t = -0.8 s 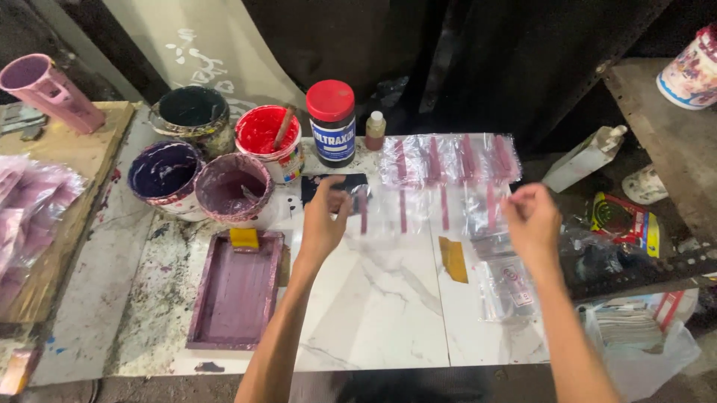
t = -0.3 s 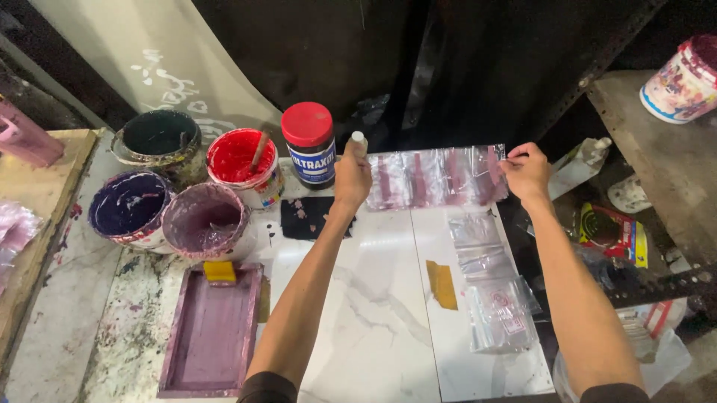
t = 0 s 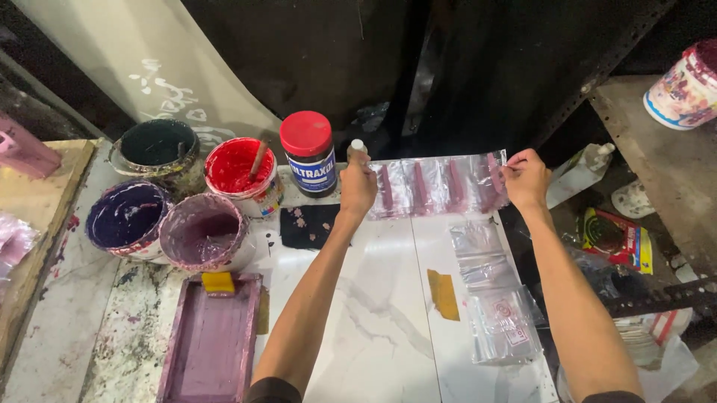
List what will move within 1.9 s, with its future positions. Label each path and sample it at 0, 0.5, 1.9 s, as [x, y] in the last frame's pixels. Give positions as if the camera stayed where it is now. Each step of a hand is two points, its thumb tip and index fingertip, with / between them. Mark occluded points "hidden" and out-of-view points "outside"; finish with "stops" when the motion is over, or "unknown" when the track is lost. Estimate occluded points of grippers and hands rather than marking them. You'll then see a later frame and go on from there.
black cloth rag: [313, 226] [319, 225] [414, 299]
left hand: [372, 175]/[368, 160] [332, 208]/[327, 195] [432, 308]/[439, 305]
right hand: [502, 170]/[509, 166] [507, 167]/[504, 164] [442, 280]/[439, 272]

